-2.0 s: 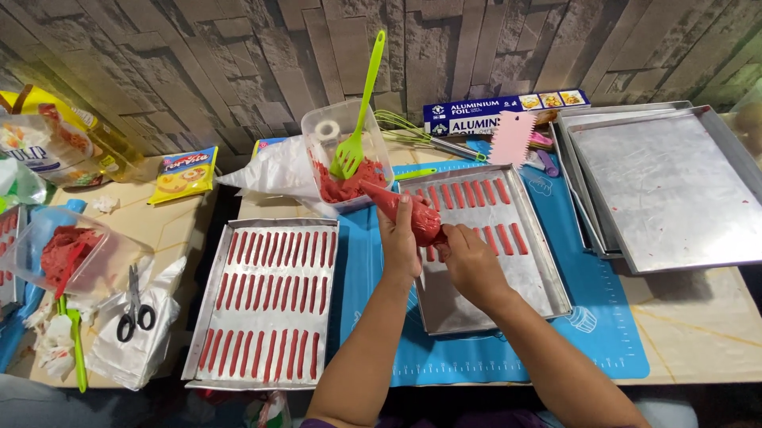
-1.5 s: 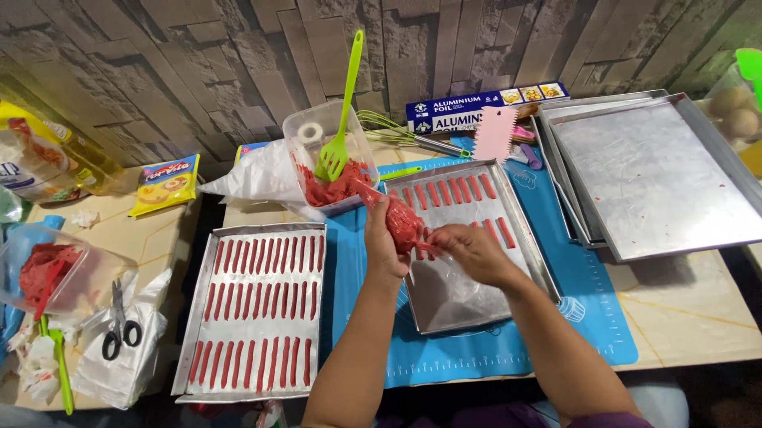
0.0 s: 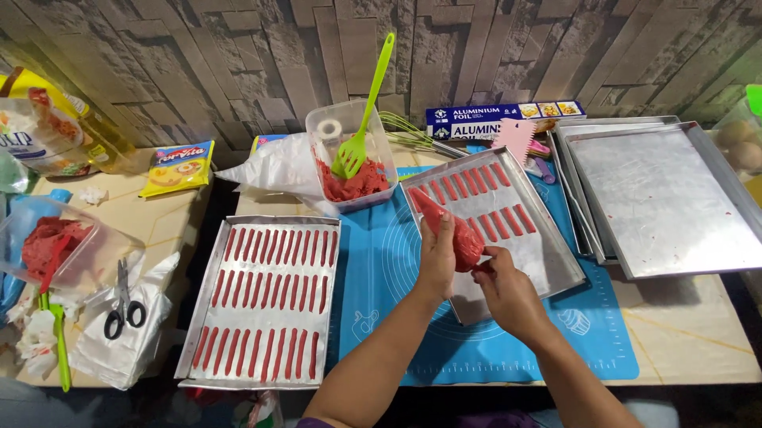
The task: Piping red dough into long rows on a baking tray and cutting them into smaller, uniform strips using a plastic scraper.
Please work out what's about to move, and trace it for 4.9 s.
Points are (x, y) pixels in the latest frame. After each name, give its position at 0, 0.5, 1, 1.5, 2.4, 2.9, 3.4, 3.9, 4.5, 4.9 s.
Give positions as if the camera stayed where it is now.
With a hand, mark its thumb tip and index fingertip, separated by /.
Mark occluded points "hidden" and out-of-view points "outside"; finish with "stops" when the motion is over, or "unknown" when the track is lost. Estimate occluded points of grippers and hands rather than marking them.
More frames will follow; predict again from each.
piping bag of red dough: (457, 238) (495, 282) (488, 300) (473, 305) (499, 324) (485, 314) (491, 324) (495, 331) (488, 324) (488, 324)
left hand: (450, 216)/(448, 210) (479, 250)/(488, 256) (459, 265)/(488, 273) (496, 309)/(478, 278) (522, 353)/(517, 367) (477, 319)/(497, 348) (485, 330)/(517, 356) (493, 332)/(512, 373) (487, 319)/(492, 365) (486, 318)/(486, 370)
right hand: (478, 274)/(483, 252) (502, 315)/(520, 324) (505, 322)/(521, 340) (523, 283)/(505, 283) (469, 283)/(463, 302) (486, 275)/(458, 278) (474, 281)/(461, 298) (467, 283)/(460, 307) (456, 281)/(461, 305) (458, 284)/(459, 309)

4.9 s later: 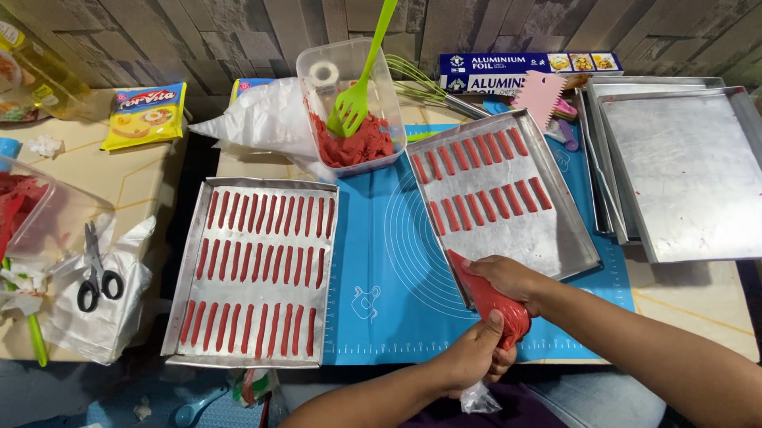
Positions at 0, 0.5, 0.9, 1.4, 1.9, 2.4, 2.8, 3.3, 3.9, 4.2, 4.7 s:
piping bag of red dough: (497, 307) (499, 310) (501, 313) (504, 320) (508, 328) (512, 337) (514, 341) (521, 349) (508, 332) (507, 312) (500, 272)
metal baking tray partly filled with red dough strips: (500, 204) (500, 204) (500, 204) (500, 204) (500, 204) (500, 204) (500, 204) (500, 204) (500, 204) (500, 204) (502, 182)
left hand: (498, 306)/(494, 357) (501, 308)/(496, 361) (506, 313)/(498, 365) (511, 323)/(501, 377) (516, 333)/(504, 386) (524, 343)/(506, 394) (526, 346)/(509, 399) (531, 351)/(515, 406) (528, 374)/(524, 381) (521, 355)/(511, 348) (500, 302)/(482, 289)
right hand: (464, 260)/(464, 286) (466, 266)/(465, 289) (468, 272)/(465, 295) (471, 279)/(467, 300) (476, 285)/(469, 306) (477, 289)/(472, 311) (478, 293)/(482, 316) (485, 305)/(484, 326) (485, 335)/(481, 304) (490, 311)/(491, 300) (485, 264)/(488, 254)

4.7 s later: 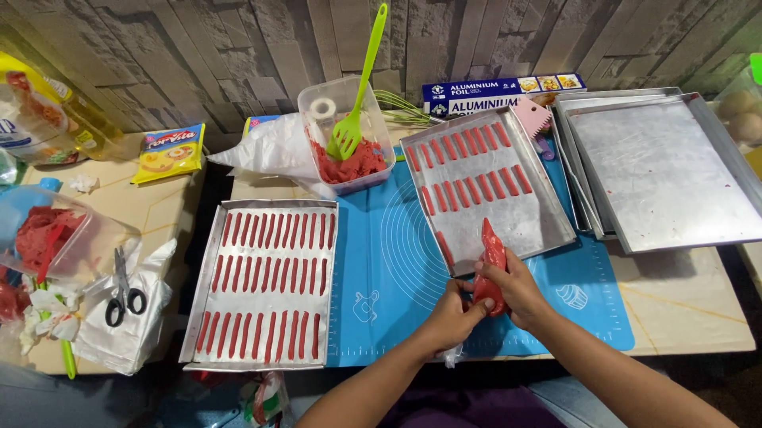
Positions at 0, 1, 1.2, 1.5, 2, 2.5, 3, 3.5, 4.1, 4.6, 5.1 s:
piping bag of red dough: (491, 272) (493, 281) (494, 282) (495, 288) (495, 293) (513, 280) (509, 289) (503, 268) (482, 230) (475, 229) (472, 231)
metal baking tray partly filled with red dough strips: (485, 190) (488, 198) (488, 198) (488, 198) (488, 198) (488, 198) (491, 201) (499, 158) (457, 110) (464, 116) (464, 115)
left hand: (492, 300)/(476, 291) (493, 308)/(494, 323) (493, 307)/(494, 322) (495, 312)/(495, 328) (495, 312)/(495, 329) (480, 304)/(479, 303) (428, 218)/(417, 212) (428, 176)/(421, 162) (409, 153)/(403, 138) (413, 151)/(409, 134) (414, 151)/(409, 133)
right hand: (476, 266)/(479, 257) (476, 268)/(486, 269) (477, 270)/(484, 269) (479, 272)/(474, 273) (484, 276)/(477, 274) (510, 257)/(503, 253) (515, 267)/(496, 270) (495, 247)/(485, 245) (472, 190)/(460, 204) (458, 187)/(451, 209) (453, 186)/(450, 210)

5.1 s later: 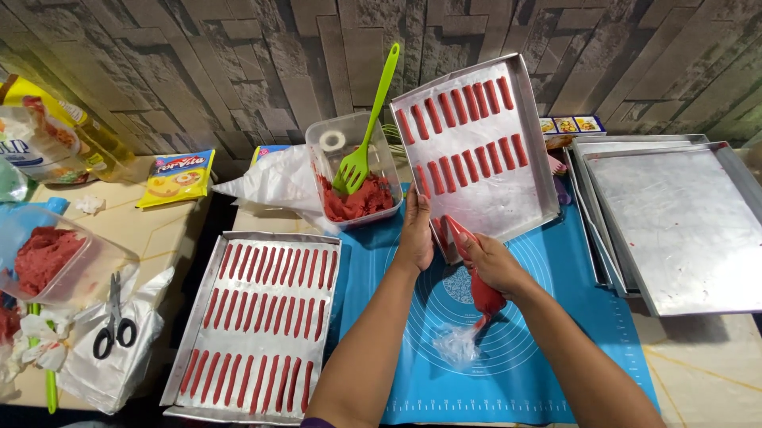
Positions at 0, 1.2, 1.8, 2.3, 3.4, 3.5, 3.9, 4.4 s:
piping bag of red dough: (481, 281) (481, 288) (483, 294) (486, 299) (491, 307) (492, 309) (505, 315) (501, 293)
right hand: (461, 231)/(457, 255) (462, 237)/(463, 262) (462, 245)/(464, 266) (468, 252)/(465, 266) (469, 261)/(468, 273) (470, 261)/(468, 273) (476, 277)/(476, 287) (481, 240)/(472, 250)

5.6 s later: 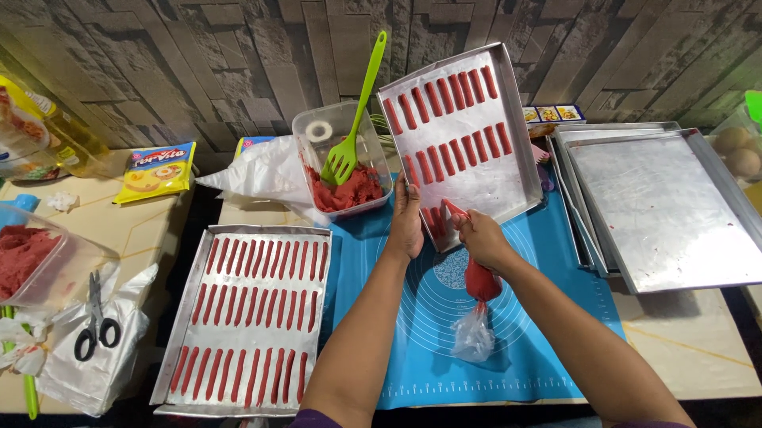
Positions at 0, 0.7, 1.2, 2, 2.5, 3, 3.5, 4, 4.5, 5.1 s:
piping bag of red dough: (479, 266) (480, 270) (482, 277) (485, 283) (486, 287) (488, 289) (493, 281) (491, 249) (491, 248) (495, 257)
left hand: (415, 179)/(409, 159) (413, 179)/(407, 160) (413, 182)/(405, 163) (409, 184)/(404, 167) (408, 185)/(403, 168) (409, 185)/(404, 167) (412, 183)/(403, 166) (416, 181)/(412, 169) (416, 188)/(408, 172) (410, 190)/(399, 178)
right hand: (458, 216)/(459, 234) (462, 220)/(461, 239) (462, 227)/(464, 247) (468, 234)/(466, 252) (466, 238)/(467, 257) (467, 258)/(470, 254) (493, 249)/(482, 239) (501, 213)/(485, 215) (466, 239)/(484, 224) (471, 242)/(493, 232)

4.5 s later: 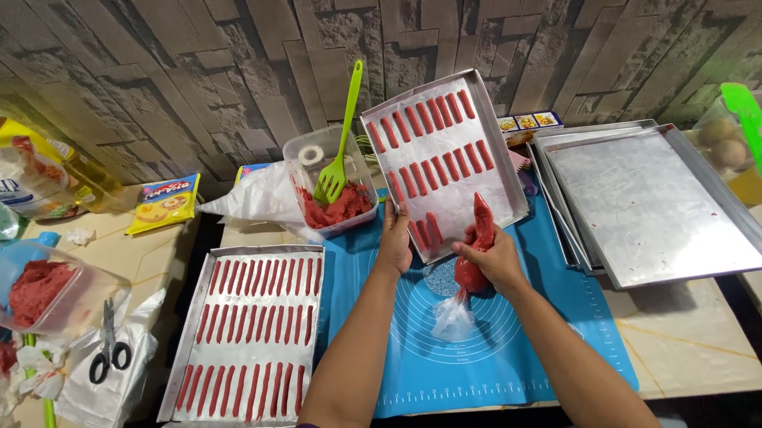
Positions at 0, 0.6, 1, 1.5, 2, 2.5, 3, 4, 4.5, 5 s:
piping bag of red dough: (475, 256) (478, 264) (477, 266) (476, 267) (475, 271) (474, 273) (475, 271) (469, 268) stops
right hand: (450, 248)/(468, 233) (455, 251)/(476, 240) (457, 244)/(475, 231) (482, 232)/(468, 245) (481, 251)/(473, 250) (488, 246)/(469, 246) (480, 248)/(466, 235) (458, 218)/(454, 233) (449, 218)/(450, 238) (445, 216)/(452, 240)

